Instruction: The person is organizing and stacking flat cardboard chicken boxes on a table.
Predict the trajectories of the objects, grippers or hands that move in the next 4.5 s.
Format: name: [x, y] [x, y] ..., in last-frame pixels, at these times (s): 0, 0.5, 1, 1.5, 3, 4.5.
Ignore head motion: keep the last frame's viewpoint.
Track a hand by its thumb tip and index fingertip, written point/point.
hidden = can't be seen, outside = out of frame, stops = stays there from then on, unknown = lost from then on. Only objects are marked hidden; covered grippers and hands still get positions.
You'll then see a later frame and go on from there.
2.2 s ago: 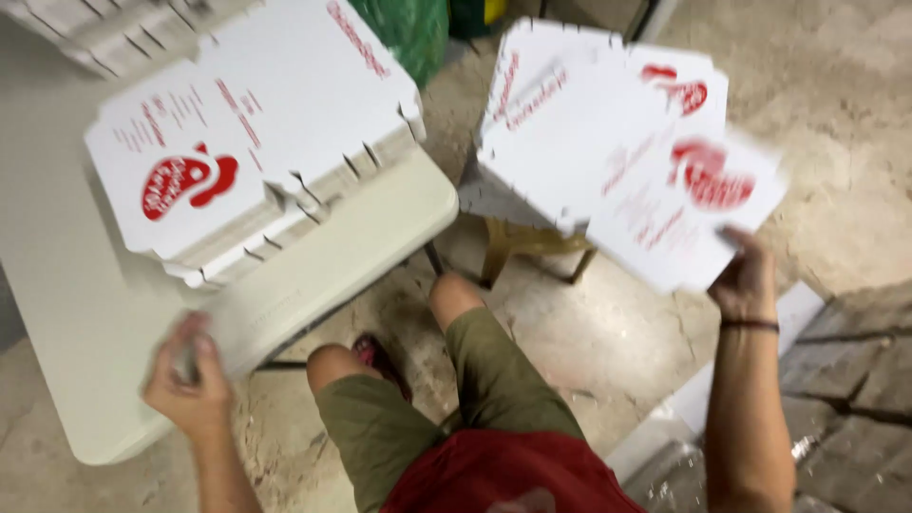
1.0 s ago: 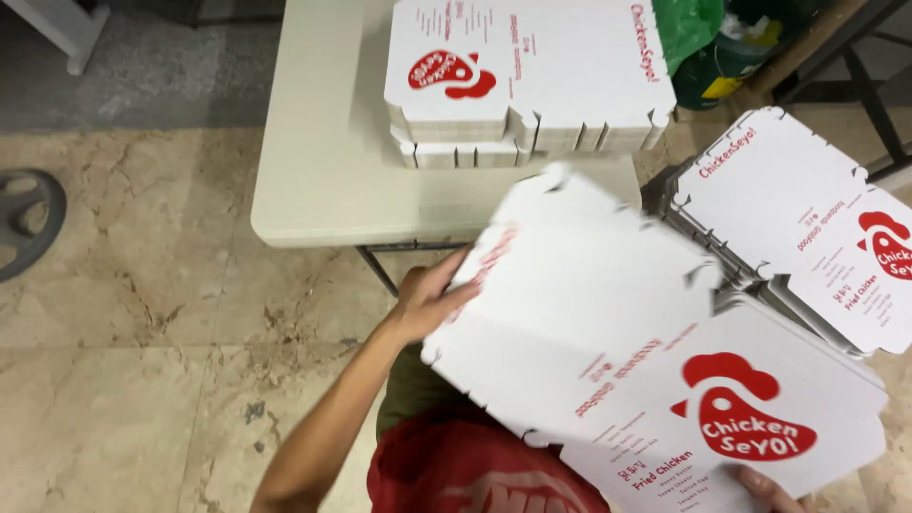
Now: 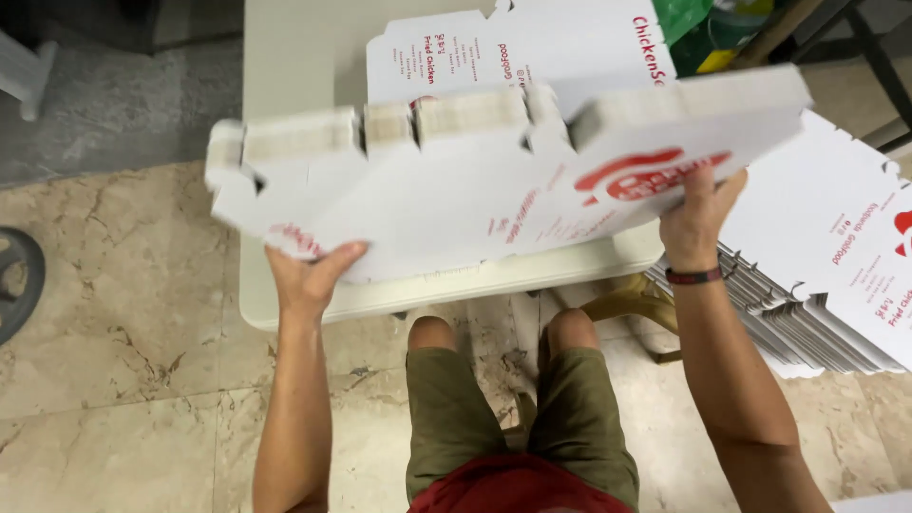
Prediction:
bundle of flat white chicken boxes: [499, 178] [533, 222] [521, 197] [538, 179] [501, 228] [527, 183]
left hand: [361, 251]/[329, 212] [343, 238]/[329, 170] [331, 242]/[341, 201] [338, 201]/[357, 201] [354, 273]/[333, 210] [365, 249]/[333, 210]
right hand: [701, 162]/[705, 145] [653, 237]/[687, 186] [615, 377]/[615, 373] [566, 318]/[572, 322] [678, 318]/[671, 312] [702, 141]/[709, 77]

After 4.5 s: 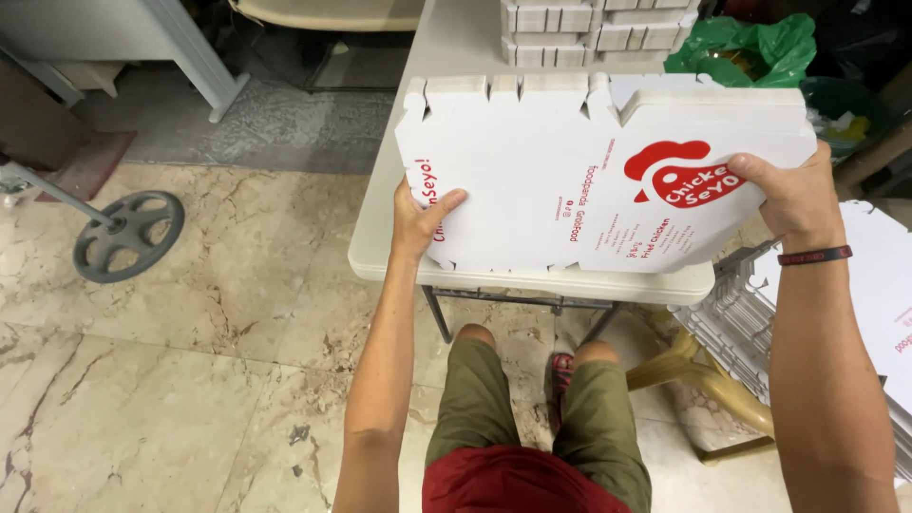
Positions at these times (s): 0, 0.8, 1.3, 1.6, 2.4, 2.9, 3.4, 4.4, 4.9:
bundle of flat white chicken boxes: [591, 174] [557, 380] [516, 412] [519, 415] [532, 416] [524, 434] [509, 448] [498, 448] [503, 453]
left hand: [463, 195]/[446, 169] [456, 364]/[433, 377] [445, 380]/[438, 383] [443, 388]/[449, 387] [409, 388]/[387, 364] [489, 326]/[489, 357] [466, 333]/[480, 354] [444, 350]/[441, 390] [433, 357]/[429, 395]
right hand: [735, 163]/[746, 122] [684, 386]/[722, 360] [610, 360]/[648, 350] [547, 329]/[568, 351] [550, 366]/[599, 362] [490, 384]/[536, 385] [468, 387]/[507, 382] [611, 447]/[591, 430] [587, 464]/[580, 455]

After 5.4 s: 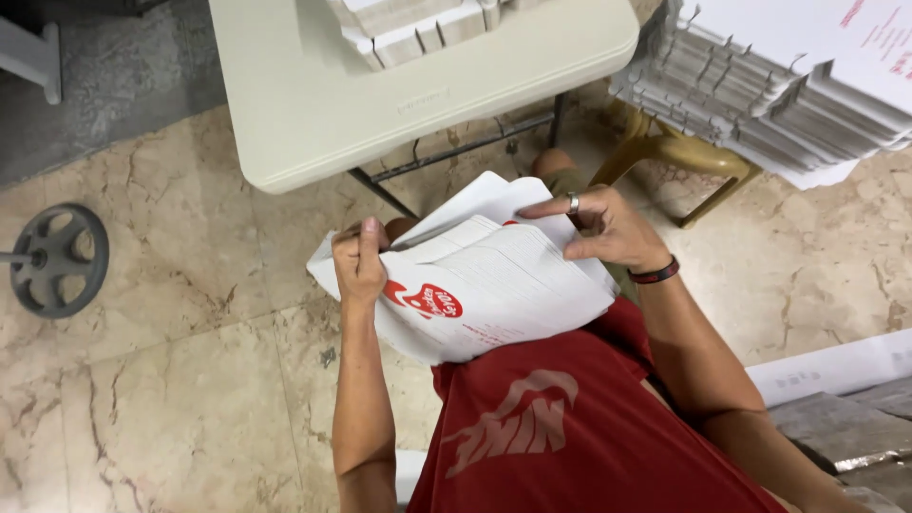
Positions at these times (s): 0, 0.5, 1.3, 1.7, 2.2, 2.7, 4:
bundle of flat white chicken boxes: [470, 274] [466, 272] [457, 274] [455, 274] [452, 274] [453, 273] [441, 271]
right hand: [548, 246]/[522, 210] [543, 249]/[522, 214] [540, 258]/[515, 216] [536, 234]/[524, 190] [540, 265]/[522, 200] [533, 236]/[524, 187] [520, 262]/[496, 213]

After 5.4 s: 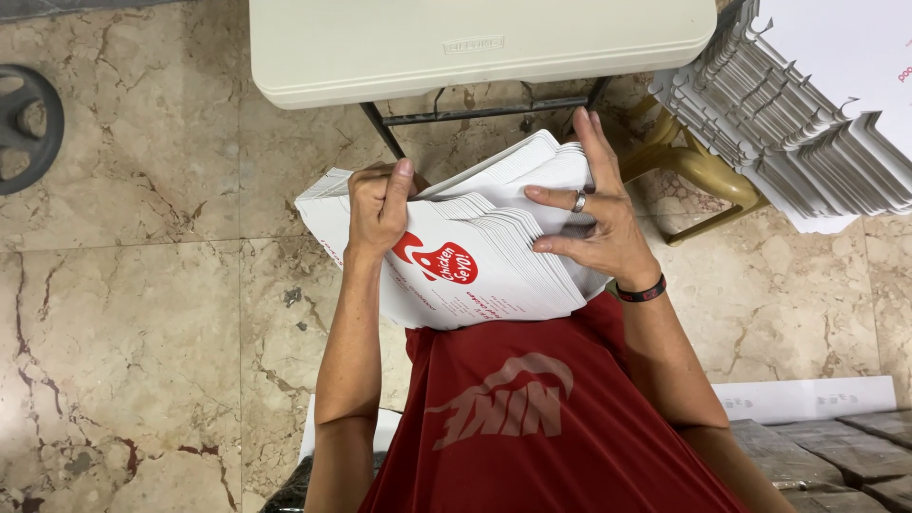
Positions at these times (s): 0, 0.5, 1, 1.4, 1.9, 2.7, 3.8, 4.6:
bundle of flat white chicken boxes: [456, 239] [454, 241] [451, 239] [453, 238] [448, 239] [447, 240] [512, 232] [504, 242]
a few flat white chicken boxes: [848, 57] [848, 57] [848, 57] [848, 57] [848, 57] [848, 57] outside outside
left hand: [404, 165]/[412, 207] [405, 165]/[411, 209] [405, 165]/[410, 211] [407, 166]/[411, 209] [408, 162]/[414, 208] [414, 165]/[396, 209] [600, 149]/[558, 160] [599, 162]/[596, 133]
right hand: [529, 244]/[529, 191] [526, 218]/[521, 197] [517, 250]/[517, 198] [519, 236]/[518, 200] [519, 230]/[505, 207] [514, 225]/[512, 203] [819, 78]/[849, 49] outside

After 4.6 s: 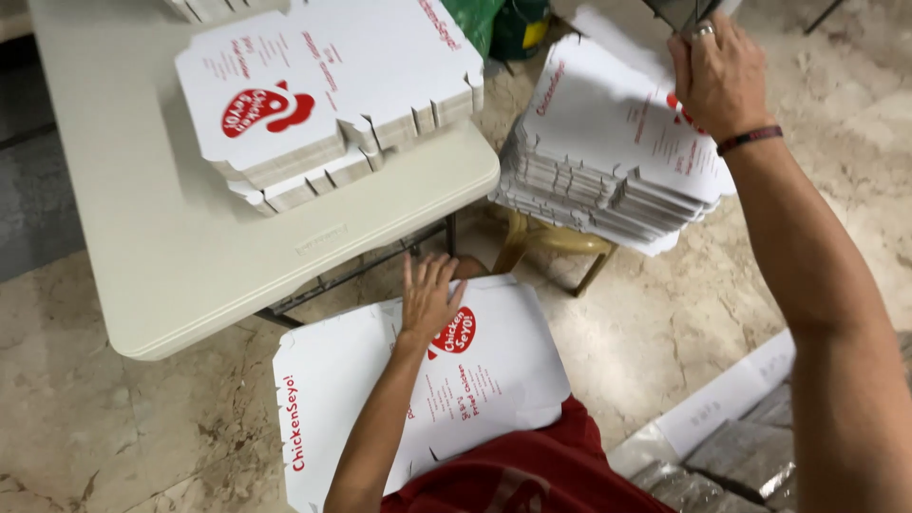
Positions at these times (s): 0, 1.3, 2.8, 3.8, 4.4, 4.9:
bundle of flat white chicken boxes: [420, 385] [413, 382] [265, 96] [276, 111] [276, 119] [285, 126]
a few flat white chicken boxes: [670, 17] [410, 378] hidden hidden hidden hidden
left hand: [467, 282]/[455, 259] [298, 432]/[255, 429] [116, 191]/[37, 157] [176, 232]/[89, 210] [193, 241]/[89, 227] [195, 239]/[101, 223]
right hand: [671, 43]/[692, 55] [450, 396]/[451, 385] [428, 46]/outside [438, 77]/[444, 22] [454, 76]/[452, 43] [466, 84]/[462, 60]

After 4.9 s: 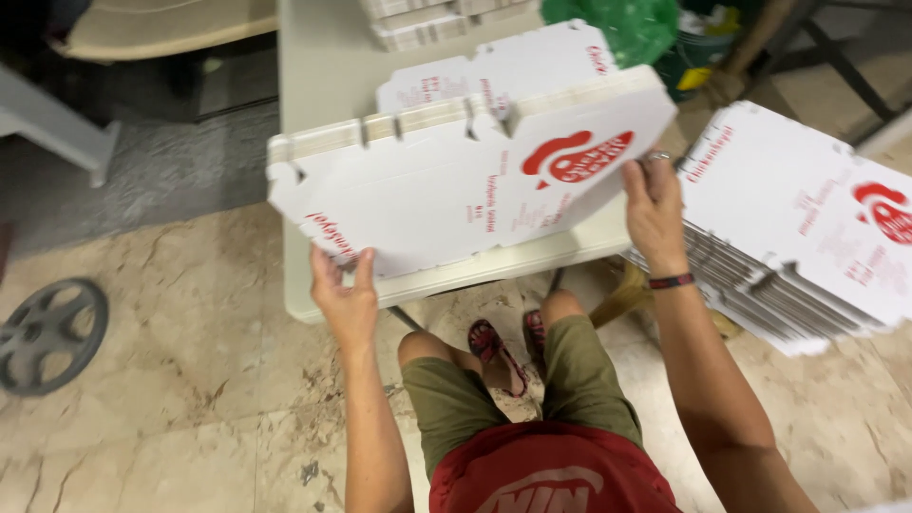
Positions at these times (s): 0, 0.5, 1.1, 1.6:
bundle of flat white chicken boxes: [467, 178] [472, 174] [473, 96] [504, 100]
left hand: [378, 252]/[324, 229] [363, 253]/[322, 229] [361, 169]/[340, 155] [404, 109]/[397, 107]
right hand: [633, 165]/[634, 141] [617, 154]/[620, 128] [652, 32]/[653, 30] [617, 41]/[639, 49]

